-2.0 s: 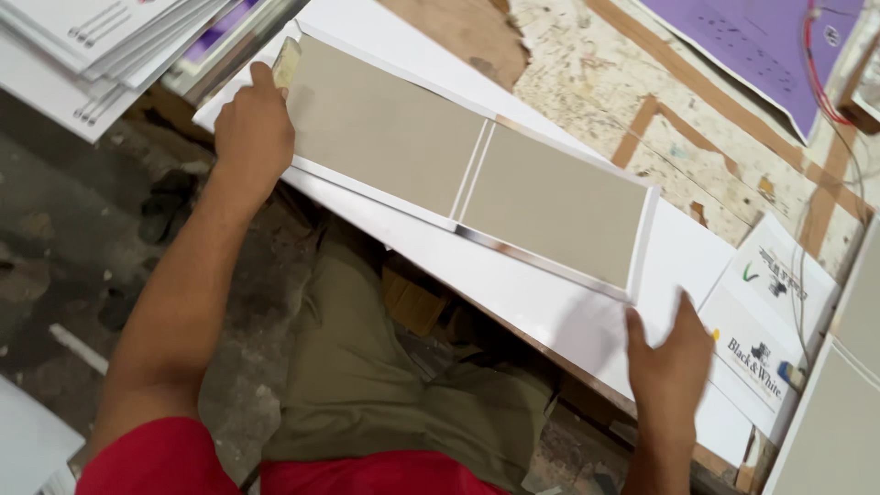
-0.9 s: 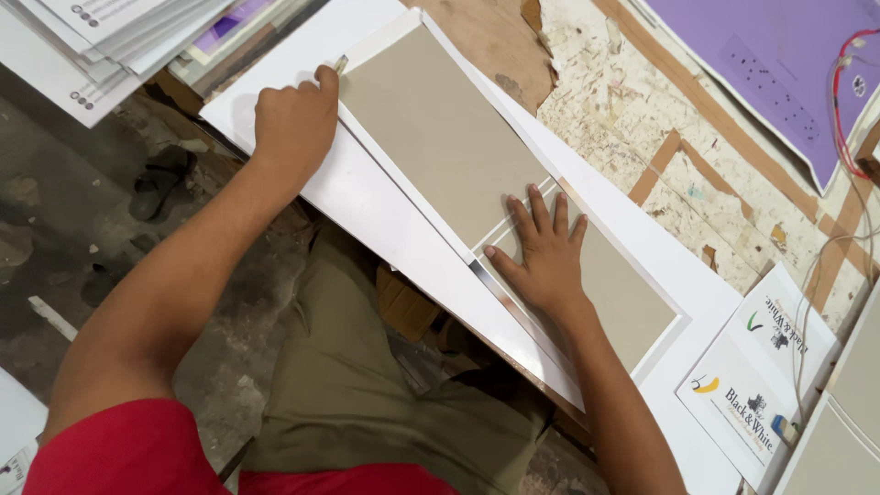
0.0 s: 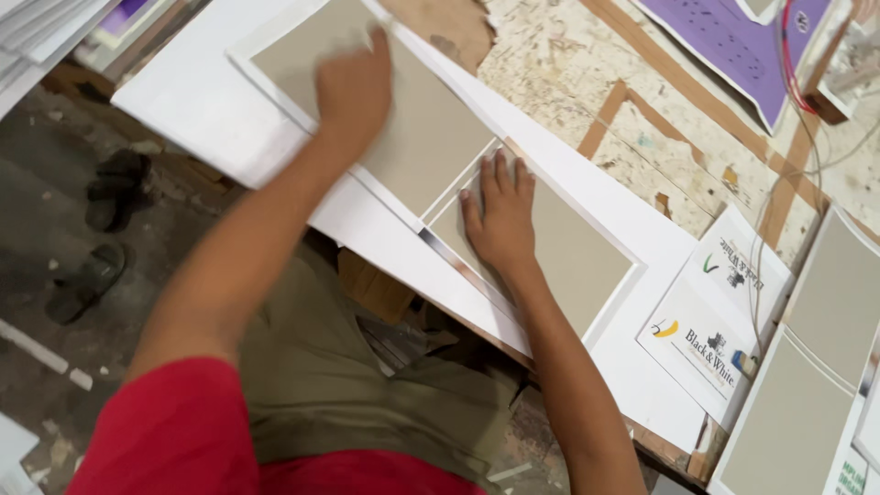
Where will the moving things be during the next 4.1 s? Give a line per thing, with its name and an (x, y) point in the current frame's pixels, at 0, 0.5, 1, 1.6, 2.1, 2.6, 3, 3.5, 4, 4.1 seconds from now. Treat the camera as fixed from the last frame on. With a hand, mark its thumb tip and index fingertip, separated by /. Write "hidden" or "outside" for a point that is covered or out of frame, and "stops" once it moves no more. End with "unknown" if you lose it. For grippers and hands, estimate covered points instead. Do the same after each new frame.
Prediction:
grey two-panel cover board with white border: (458, 184) (456, 180) (458, 184) (417, 168) (419, 153) (441, 151) (445, 147) (457, 176) (459, 178) (449, 183)
flat folding tool with blue handle: (384, 30) (532, 156) outside (448, 95) (635, 246) (384, 174) (555, 329) (550, 300) (624, 243) (609, 262)
left hand: (378, 75)/(375, 32) (507, 161)/(514, 142) outside (428, 114)/(442, 77) (614, 262)/(623, 237) (382, 211)/(378, 165) (542, 345)/(553, 303) (547, 307)/(575, 308) (619, 254)/(641, 253) (603, 278)/(624, 281)
right hand: (468, 196)/(489, 162) (514, 196)/(519, 182) (498, 197)/(509, 185) (551, 292)/(600, 272) (562, 310)/(578, 293) (562, 301)/(586, 271) (594, 300)/(607, 271) (554, 369)/(566, 355) (557, 364)/(564, 367) (558, 362)/(575, 368)

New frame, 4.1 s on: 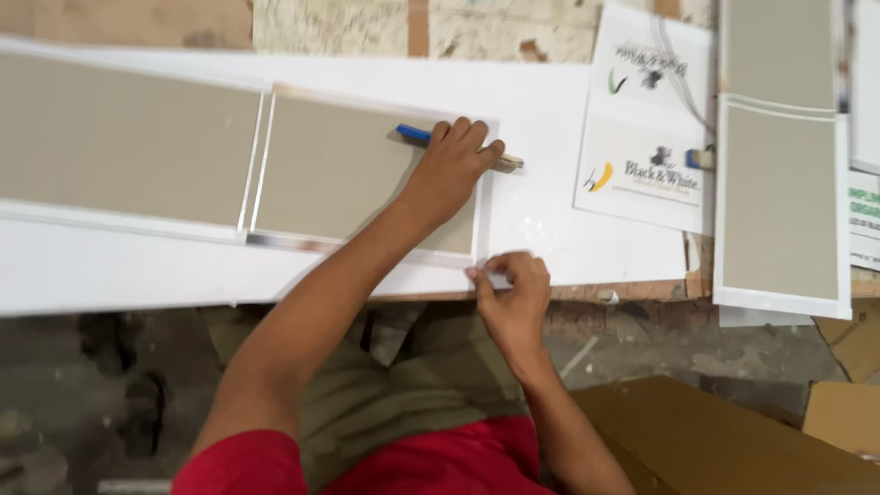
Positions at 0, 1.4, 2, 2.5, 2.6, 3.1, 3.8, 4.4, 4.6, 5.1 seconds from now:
grey two-panel cover board with white border: (257, 162) (287, 202) (301, 249) (319, 238) (317, 233) (316, 237) (326, 242) (330, 238) (334, 238) (341, 241)
flat folding tool with blue handle: (459, 147) outside stops
left hand: (478, 163)/(501, 153) (61, 219)/outside (101, 201)/(55, 201) (95, 195)/(31, 193) (97, 195)/(36, 193) (102, 196)/(40, 195) (108, 197)/(38, 196) (111, 199)/(62, 198) (102, 199)/(50, 194) (82, 206)/(3, 197)
right hand: (474, 267)/(492, 264) (435, 215)/(450, 194) (297, 193)/(310, 145) (160, 78)/(149, 56) (166, 79)/(152, 58) (166, 80)/(150, 54) (174, 85)/(164, 62) (174, 82)/(161, 64) (176, 79)/(164, 62) (161, 74)/(138, 26)

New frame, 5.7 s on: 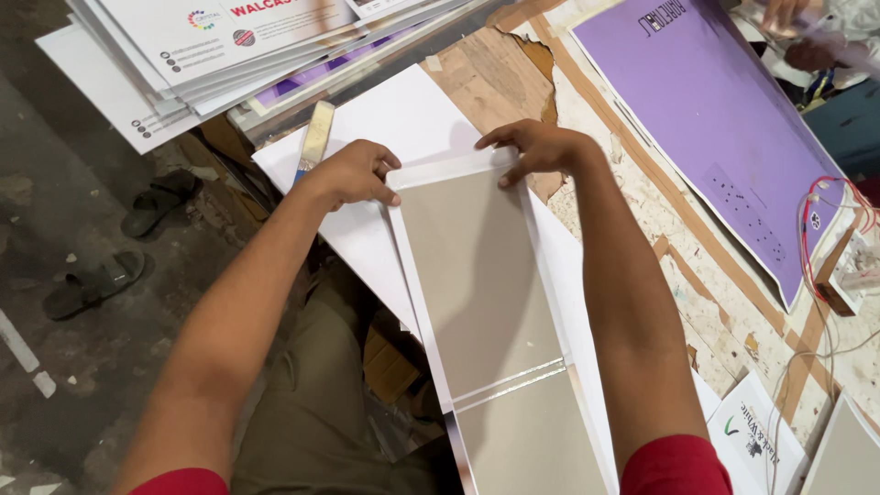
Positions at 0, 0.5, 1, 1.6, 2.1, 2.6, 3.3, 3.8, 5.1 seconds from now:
grey two-panel cover board with white border: (509, 384) (509, 375) (503, 362) (499, 366) (509, 361) (547, 300) (549, 294) (550, 296) (550, 330)
flat folding tool with blue handle: (312, 148) (312, 148) (312, 148) (312, 148) (313, 125) (372, 115) (325, 212) (370, 172) (416, 126)
left hand: (392, 205)/(393, 166) (392, 202)/(402, 190) (386, 203)/(394, 186) (383, 200)/(402, 178) (327, 163)/(311, 139) (364, 135)/(363, 113) (332, 241)/(340, 240) (365, 173)/(406, 173) (432, 221)/(409, 190)
right hand: (503, 189)/(482, 147) (492, 190)/(494, 178) (514, 190)/(491, 178) (490, 179)/(502, 154) (466, 181)/(471, 152) (439, 196)/(460, 167) (459, 192)/(476, 164) (459, 192)/(478, 163) (446, 207)/(459, 179)

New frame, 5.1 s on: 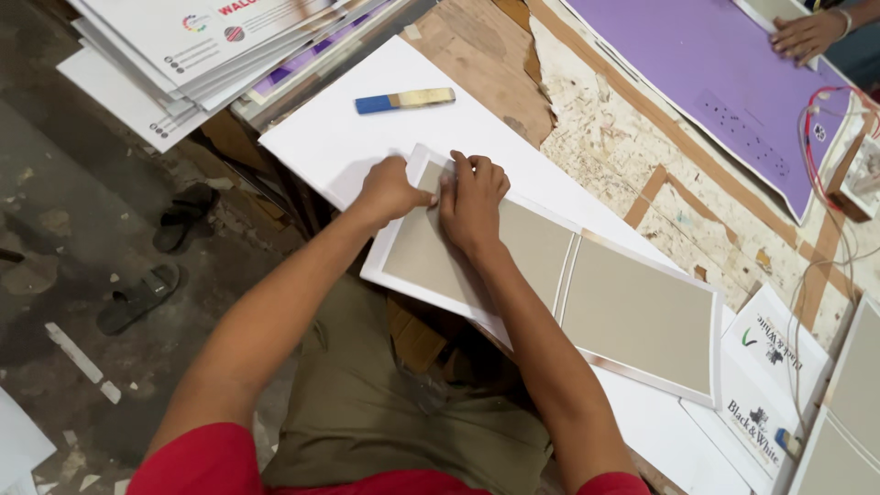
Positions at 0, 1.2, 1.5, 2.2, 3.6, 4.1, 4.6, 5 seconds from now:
grey two-panel cover board with white border: (565, 279) outside (291, 1) outside stops
left hand: (435, 196)/(408, 170) (180, 72)/(130, 58) (166, 69)/(113, 39) (388, 140)/(374, 117) (384, 133)/(376, 127) stops
right hand: (446, 178)/(455, 149) (447, 266)/(465, 234) (445, 266)/(460, 238) (491, 213)/(491, 207) stops

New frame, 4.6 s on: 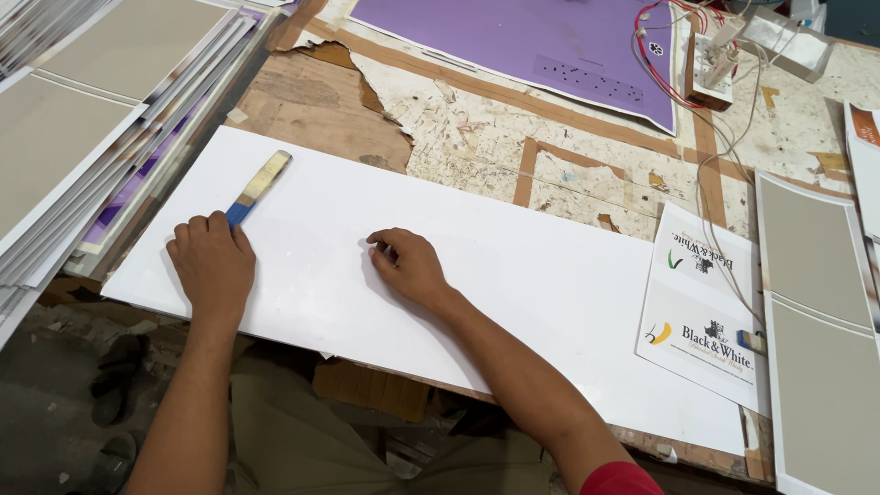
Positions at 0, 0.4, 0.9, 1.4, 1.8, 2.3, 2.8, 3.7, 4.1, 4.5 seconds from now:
grey two-panel cover board with white border: hidden hidden hidden hidden hidden hidden hidden (552, 134) (557, 147) (528, 135)

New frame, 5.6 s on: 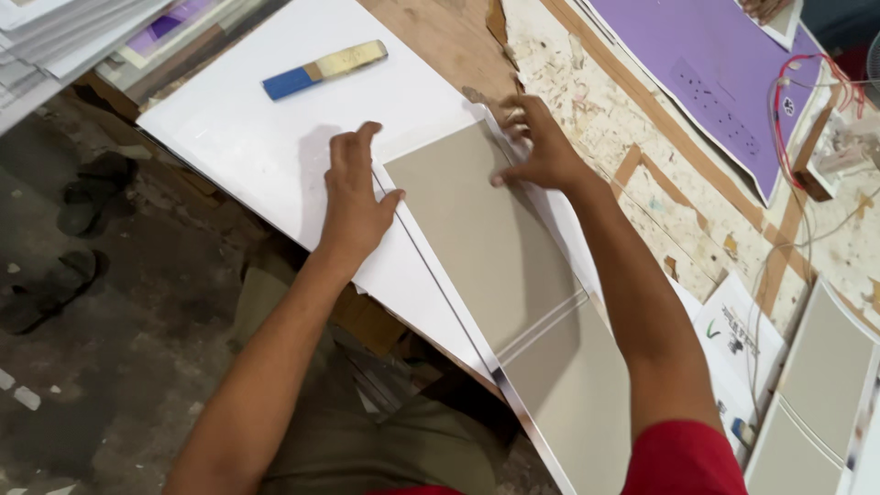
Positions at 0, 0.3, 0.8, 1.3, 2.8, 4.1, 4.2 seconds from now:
grey two-panel cover board with white border: (542, 330) (542, 323) (546, 315) (549, 311) (548, 315) stops
left hand: (402, 194)/(380, 125) (404, 196)/(388, 126) (401, 199)/(396, 129) (408, 199)/(394, 134) (403, 202)/(394, 140) (401, 200)/(373, 173) (401, 199)/(374, 172)
right hand: (496, 185)/(505, 110) (484, 172)/(481, 100) (480, 170)/(481, 97) (486, 173)/(482, 105) (485, 178)/(485, 121) stops

